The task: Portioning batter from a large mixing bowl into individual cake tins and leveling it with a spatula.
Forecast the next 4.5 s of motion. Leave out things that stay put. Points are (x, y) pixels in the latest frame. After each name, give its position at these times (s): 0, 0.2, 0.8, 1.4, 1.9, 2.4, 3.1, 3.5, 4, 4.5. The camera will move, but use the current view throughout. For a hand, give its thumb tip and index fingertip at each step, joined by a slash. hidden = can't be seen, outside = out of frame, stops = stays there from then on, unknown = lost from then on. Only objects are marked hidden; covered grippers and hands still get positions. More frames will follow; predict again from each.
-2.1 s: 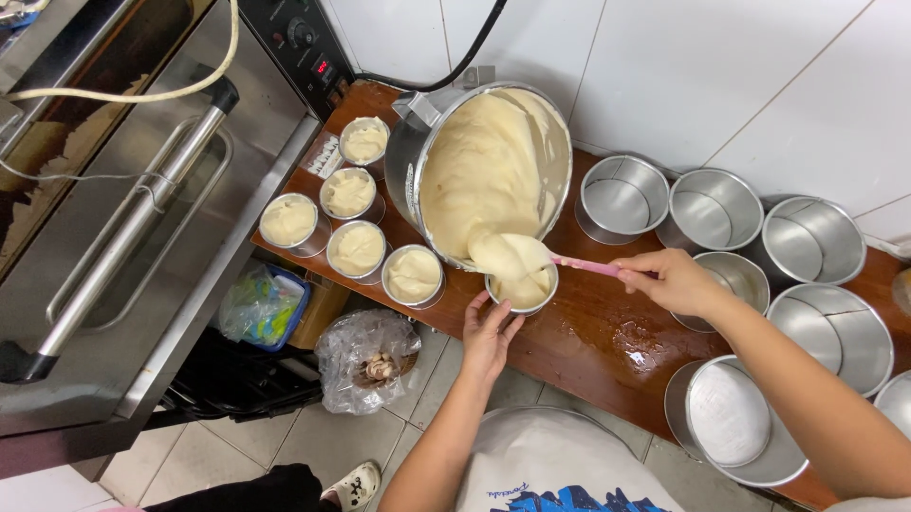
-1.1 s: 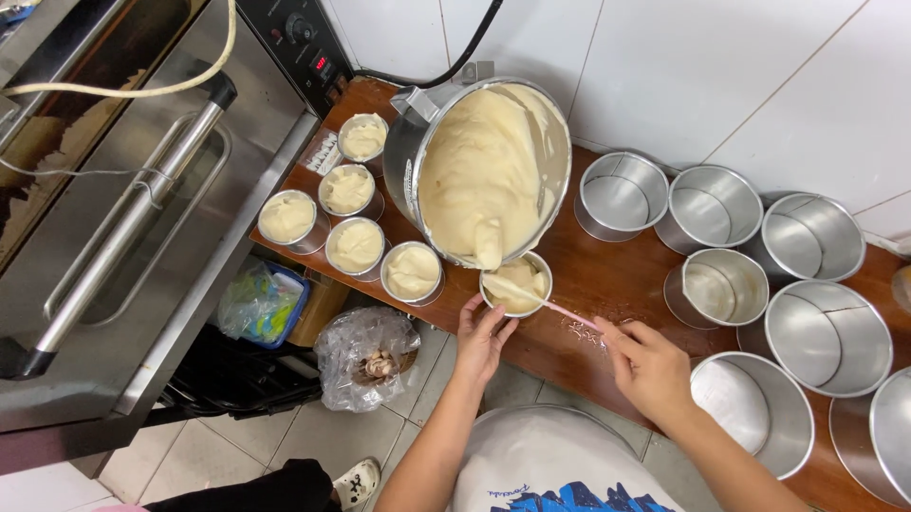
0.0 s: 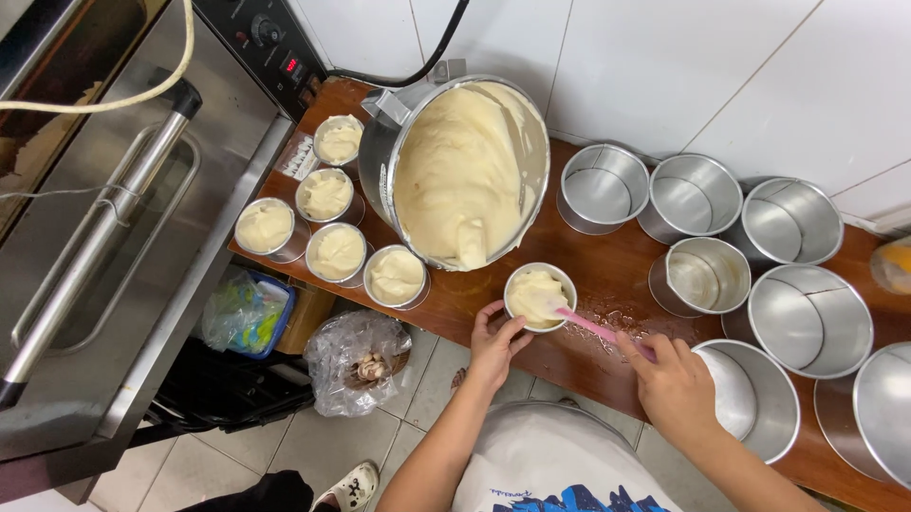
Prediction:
pink-handled spatula: (581, 321) (597, 329) (603, 345) (703, 342) (705, 340) (732, 343) (743, 378) (709, 320) (498, 113) (535, 191)
small round metal cake tin: (539, 297) (534, 301) (549, 310) (562, 291) (561, 293) (563, 299) (514, 156) hidden hidden hidden
medium round metal cake tin: (602, 188) (602, 188) (602, 188) (602, 188) (602, 188) (602, 188) (595, 194) (576, 282) (515, 306) (513, 299)
left hand: (519, 320)/(506, 303) (515, 320)/(500, 305) (526, 330)/(514, 310) (537, 307)/(511, 296) (539, 308)/(543, 320) (554, 323)/(561, 329) (560, 216)/(555, 221) (531, 300)/(531, 308) (492, 325)/(486, 335) (487, 317)/(487, 332)
right hand: (642, 363)/(622, 334) (664, 373)/(642, 341) (652, 380)/(638, 377) (761, 398)/(750, 392) (749, 402)/(737, 391) (768, 411)/(755, 398) (775, 454)/(761, 438) (732, 387)/(724, 377) (553, 109)/(534, 106) (580, 176)/(580, 187)

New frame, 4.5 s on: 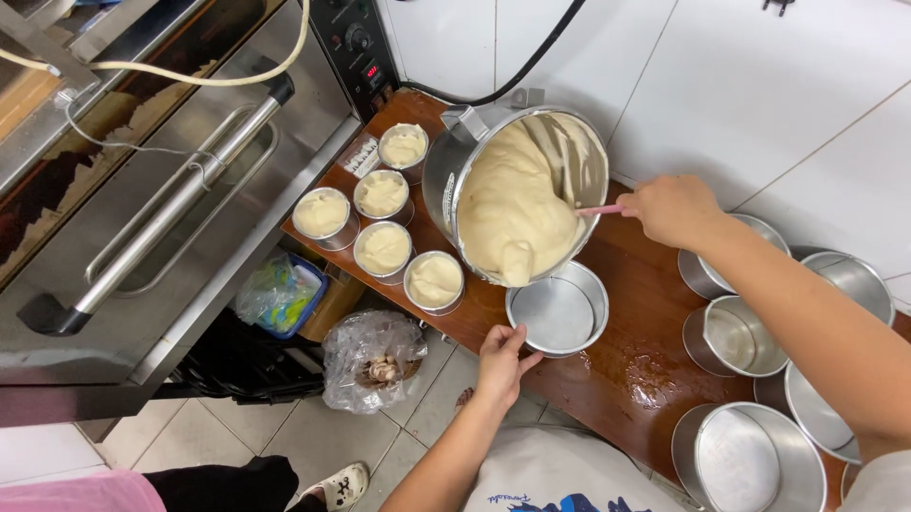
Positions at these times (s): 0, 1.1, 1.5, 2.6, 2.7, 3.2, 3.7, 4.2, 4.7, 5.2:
pink-handled spatula: (591, 210) (543, 233) (598, 229) (595, 291) (593, 295) (639, 320) (590, 236) (549, 279) (568, 314) (594, 281)
medium round metal cake tin: (557, 309) (553, 305) (552, 305) (540, 307) (540, 306) (534, 303) (540, 305) (518, 303) stops
left hand: (521, 325)/(519, 339) (514, 328)/(515, 340) (515, 327)/(516, 339) (503, 326)/(504, 337) (503, 325)/(504, 335) (500, 322)/(503, 333) (509, 320)/(507, 334) (488, 319)/(485, 332) (481, 321)/(480, 332) (480, 325)/(482, 335)
right hand: (639, 203)/(636, 214) (612, 230)/(576, 223) (682, 224)/(643, 212) (681, 300)/(643, 283) (676, 306)/(640, 290) (737, 349)/(701, 315) (652, 271)/(627, 251) (586, 299)/(572, 281) (632, 333)/(607, 327) (688, 305)/(651, 282)

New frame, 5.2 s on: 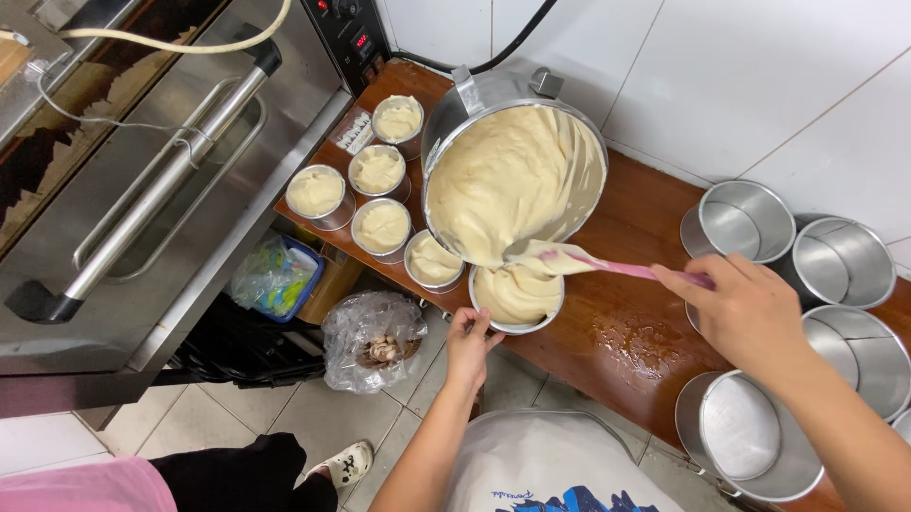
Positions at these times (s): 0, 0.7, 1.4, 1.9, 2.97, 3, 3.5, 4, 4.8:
pink-handled spatula: (601, 265) (548, 227) (563, 282) (590, 324) (550, 312) (550, 313) (646, 342) (619, 288) (610, 332)
medium round metal cake tin: (517, 290) (520, 291) (521, 295) (516, 293) (510, 297) (512, 298) (527, 292) (570, 305) (579, 301)
left hand: (482, 311)/(484, 321) (486, 309)/(485, 320) (487, 310)/(485, 320) (484, 316)/(484, 324) (482, 317)/(481, 328) (483, 317)/(482, 328) (504, 323)/(505, 331) (518, 299)/(513, 303) (538, 315)/(536, 319)
right hand: (698, 288)/(660, 265) (608, 246)/(592, 234) (629, 289)/(608, 278) (657, 357)/(632, 326) (598, 341)/(579, 325) (601, 343)/(582, 329) (726, 384)/(695, 349) (668, 317)/(646, 282) (663, 419)/(646, 364)

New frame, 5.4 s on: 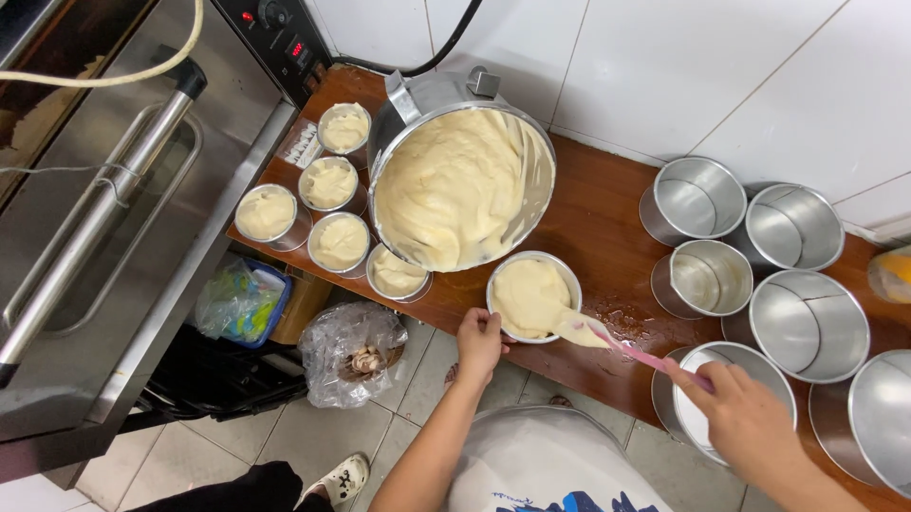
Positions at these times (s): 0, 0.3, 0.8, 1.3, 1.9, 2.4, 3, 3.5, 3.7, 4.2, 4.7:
pink-handled spatula: (623, 348) (576, 259) (519, 263) (508, 271) (558, 329) (604, 304) (604, 345) (594, 340) (625, 343) (616, 353) (668, 329)
medium round metal cake tin: (534, 297) (510, 298) (488, 294) (482, 293) (497, 302) (545, 304) (561, 300) (566, 297) (564, 299) (587, 291) (617, 272)
left hand: (496, 315)/(497, 319) (476, 320)/(478, 325) (461, 319)/(463, 322) (453, 318)/(453, 320) (470, 332)/(469, 336) (530, 338)/(520, 350) (528, 325)/(529, 329) (523, 310)/(522, 314) (522, 311)/(520, 316) (549, 314)/(547, 319) (566, 298)/(563, 304)
right hand: (707, 409)/(668, 360) (660, 316)/(632, 274) (563, 299)/(551, 288) (556, 305)/(541, 286) (636, 369)/(601, 340) (688, 357)/(654, 314) (660, 421)/(649, 374) (650, 411)/(629, 364) (699, 420)/(672, 376) (657, 405)/(634, 394) (713, 403)/(683, 389)

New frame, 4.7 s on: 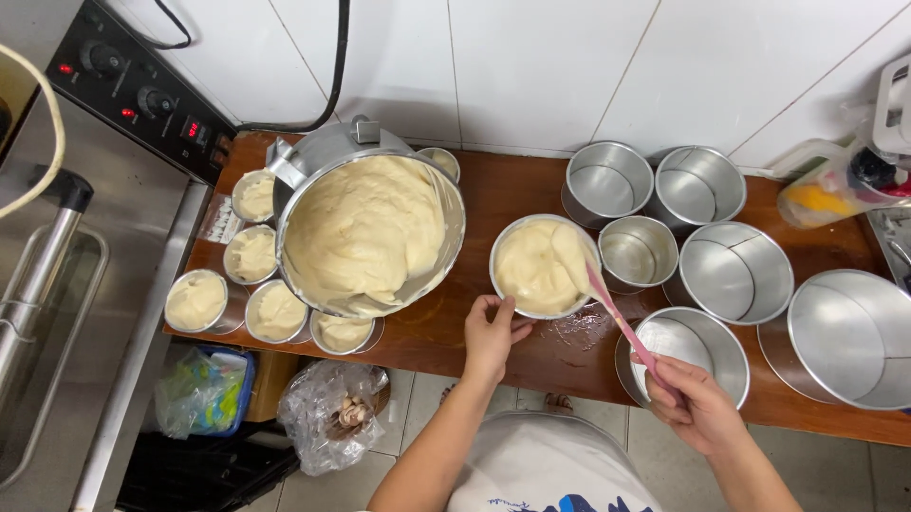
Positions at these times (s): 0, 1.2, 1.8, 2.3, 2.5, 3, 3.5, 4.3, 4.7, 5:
pink-handled spatula: (609, 306) (678, 310) (559, 298) (479, 225) (473, 265) (466, 254) (446, 250) (479, 236) (489, 279) (483, 309)
medium round metal cake tin: (544, 266) (527, 180) stops
smallish dull metal cake tin: (636, 252) (640, 255) (504, 320) (447, 315) (437, 324) (437, 324) (448, 316) (428, 318) stops
left hand: (509, 300)/(509, 305) (611, 257)/(594, 271) (479, 340)/(478, 349) (436, 342)/(431, 354) (363, 328)/(351, 326) (312, 303)/(324, 294) (424, 334)/(424, 341) (411, 332)/(408, 344) stops
right hand: (664, 367)/(635, 360) (719, 376)/(690, 368) (615, 348)/(597, 338) (510, 257)/(505, 235) (507, 286)/(505, 277) (499, 284)/(498, 270) (489, 277)/(484, 261) (524, 235)/(509, 228) (554, 287)/(532, 275) (568, 336)/(523, 313)

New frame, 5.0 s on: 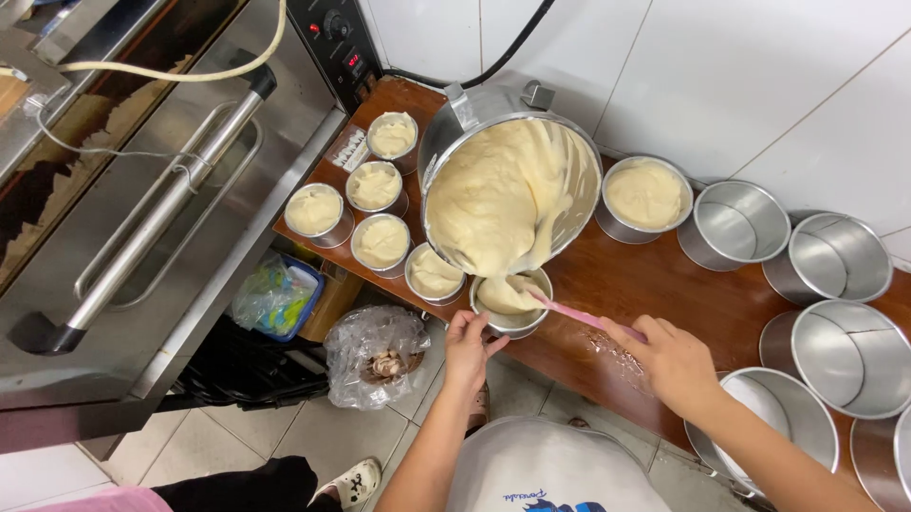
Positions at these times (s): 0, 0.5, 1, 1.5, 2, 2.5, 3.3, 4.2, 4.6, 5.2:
pink-handled spatula: (562, 309) (608, 258) (570, 250) (559, 278) (564, 320) (606, 272) (559, 315) (570, 334) (641, 318) (537, 322)
left hand: (485, 312)/(478, 323) (482, 314)/(477, 326) (484, 312)/(478, 322) (481, 312)/(473, 323) (477, 313)/(473, 326) (488, 316)/(484, 327) (490, 318)/(480, 326) (497, 328)/(492, 339) (485, 326)/(479, 337) (480, 328)/(476, 339)
right hand: (641, 362)/(604, 325) (697, 308)/(672, 275) (606, 269)/(592, 254) (625, 301)/(606, 285) (629, 370)/(602, 335) (686, 330)/(663, 291) (625, 359)/(609, 334) (635, 375)/(620, 368) (720, 382)/(709, 354) (616, 367)/(595, 345)

